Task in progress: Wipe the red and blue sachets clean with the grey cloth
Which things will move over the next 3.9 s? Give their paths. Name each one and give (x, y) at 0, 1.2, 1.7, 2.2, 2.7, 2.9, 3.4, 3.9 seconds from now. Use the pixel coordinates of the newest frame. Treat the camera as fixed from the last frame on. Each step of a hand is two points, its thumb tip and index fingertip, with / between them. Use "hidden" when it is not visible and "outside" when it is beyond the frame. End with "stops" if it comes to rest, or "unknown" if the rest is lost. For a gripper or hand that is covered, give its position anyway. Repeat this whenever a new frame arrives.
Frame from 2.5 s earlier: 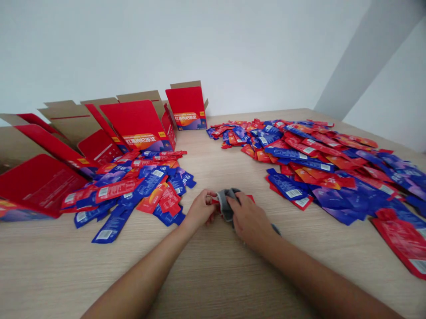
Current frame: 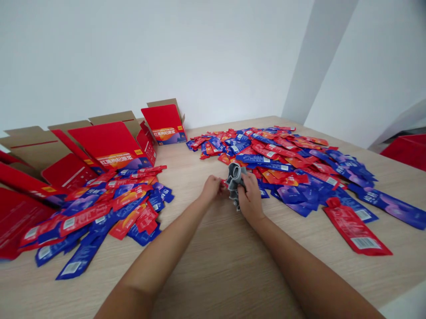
grey cloth: (234, 182) (206, 211) (227, 196) (209, 205) (195, 225) (202, 216) (206, 204) (218, 201)
red sachet: (224, 185) (194, 221) (197, 202) (199, 213) (205, 210) (201, 206) (195, 218) (168, 193)
left hand: (225, 180)/(224, 183) (190, 227)/(194, 225) (182, 217)/(188, 208) (195, 217)/(194, 208) (194, 219)/(193, 210) (193, 218)/(191, 209) (195, 222)/(194, 220) (165, 203)/(163, 204)
right hand: (242, 185)/(234, 176) (212, 219)/(205, 210) (235, 196)/(229, 191) (214, 215)/(206, 206) (206, 229)/(197, 219) (209, 222)/(201, 215) (211, 217)/(200, 203) (225, 205)/(219, 201)

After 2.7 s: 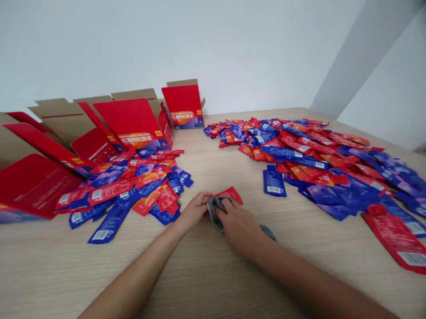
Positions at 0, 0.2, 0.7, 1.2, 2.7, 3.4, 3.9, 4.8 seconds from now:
grey cloth: (216, 211) (224, 203) (229, 193) (240, 190) (243, 182) (246, 186) (234, 191) (224, 202)
red sachet: (226, 198) (223, 193) (216, 204) (191, 176) (136, 169) stops
blue sachet: (274, 181) (274, 181) (274, 181) (274, 181) (243, 198) (232, 197) (228, 200) (238, 192)
left hand: (216, 206)/(214, 196) (215, 204)/(211, 195) (217, 208)/(215, 206) (190, 186)/(187, 187) (234, 184)/(232, 188) (224, 200)/(225, 202) (226, 201)/(224, 206) (222, 203)/(217, 194)
right hand: (228, 216)/(218, 206) (231, 210)/(222, 203) (235, 205)/(223, 191) (248, 196)/(240, 190) (253, 186)/(243, 177) (250, 195)/(242, 185) (244, 197)/(235, 189) (233, 207)/(222, 197)

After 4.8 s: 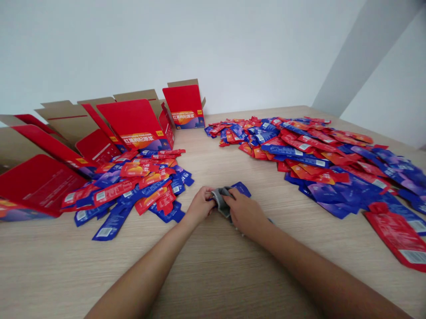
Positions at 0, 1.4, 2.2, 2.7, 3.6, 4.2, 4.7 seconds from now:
grey cloth: (223, 201) (232, 195) (227, 198) (248, 183) (245, 186) (243, 182) (241, 182)
blue sachet: (237, 191) (250, 185) (241, 188) (232, 197) hidden hidden hidden
left hand: (221, 202)/(216, 193) (220, 196)/(219, 192) (224, 201)/(226, 199) (227, 199)/(222, 200) (223, 164)/(222, 158) (223, 152)/(225, 149) (223, 148)/(223, 146)
right hand: (233, 206)/(222, 196) (240, 201)/(232, 192) (235, 203)/(227, 191) (255, 188)/(248, 182) (253, 188)/(245, 180) (250, 185)/(242, 177) (249, 185)/(242, 177)

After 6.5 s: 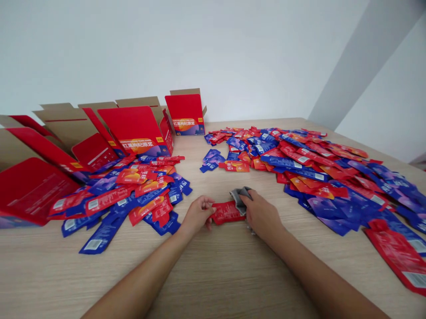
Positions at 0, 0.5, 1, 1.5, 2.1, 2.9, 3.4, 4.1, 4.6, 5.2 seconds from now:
grey cloth: (240, 198) (221, 214) (246, 195) (248, 197) (222, 210) (238, 205) (244, 199) (223, 205) (220, 210) (245, 198)
red sachet: (227, 213) (239, 210) (225, 205) (224, 201) (240, 202) (226, 214) (229, 212) (229, 198) (233, 204) (229, 214)
left hand: (219, 208)/(213, 203) (218, 207)/(213, 202) (219, 211)/(214, 204) (217, 208)/(212, 206) (219, 217)/(222, 204) (219, 216)/(218, 201) (219, 212)/(215, 202) (219, 213)/(220, 213) (219, 221)/(215, 222) (223, 212)/(217, 218)
right hand: (249, 206)/(239, 195) (226, 225)/(215, 210) (251, 204)/(242, 190) (257, 198)/(247, 190) (233, 220)/(220, 206) (245, 212)/(237, 204) (250, 203)/(244, 196) (233, 216)/(218, 201) (227, 217)/(217, 207) (250, 205)/(243, 200)

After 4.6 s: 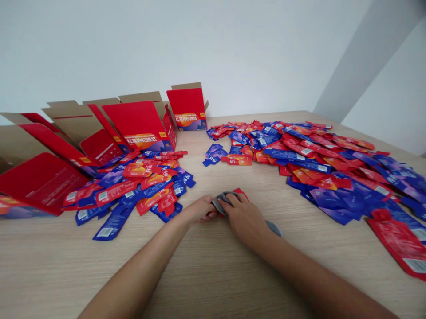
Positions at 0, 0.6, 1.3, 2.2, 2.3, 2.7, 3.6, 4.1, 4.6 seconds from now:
grey cloth: (222, 202) (247, 191) (250, 192) (223, 201) (238, 192) (243, 191) (242, 186) (220, 201) (241, 192)
red sachet: (235, 196) (231, 205) hidden (231, 202) (227, 206) (187, 171) hidden hidden hidden
blue sachet: (212, 159) (212, 159) (212, 159) (212, 159) (212, 159) (212, 159) (215, 161) (242, 198) (232, 202)
left hand: (222, 212)/(218, 213) (226, 203)/(220, 210) unknown
right hand: (230, 208)/(220, 200) (252, 197)/(245, 192) (254, 199)/(248, 192) (232, 208)/(223, 198) (242, 201)/(234, 193) (249, 197)/(242, 188) (247, 194)/(240, 184) (228, 212)/(218, 196) (247, 198)/(241, 191)

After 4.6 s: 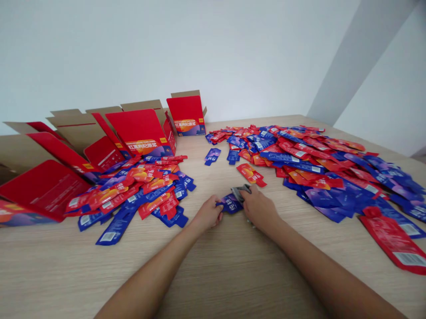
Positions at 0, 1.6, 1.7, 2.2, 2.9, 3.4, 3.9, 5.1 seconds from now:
grey cloth: (240, 194) (229, 199) (238, 196) (223, 203) (233, 196) (248, 191) (230, 196) (241, 193)
blue sachet: (231, 204) (236, 197) (231, 202) (236, 197) (228, 201) (233, 197) (223, 199) (229, 205)
left hand: (221, 207)/(223, 205) (224, 207)/(222, 199) (222, 205)/(221, 198) (221, 206)/(219, 198) (223, 204)/(219, 198) (222, 210)/(224, 195) (220, 199)/(221, 209) (221, 204)/(216, 211)
right hand: (246, 200)/(240, 193) (235, 206)/(228, 199) (244, 200)/(238, 195) (232, 210)/(223, 198) (239, 205)/(231, 196) (252, 195)/(247, 188) (238, 206)/(226, 187) (244, 203)/(232, 190)

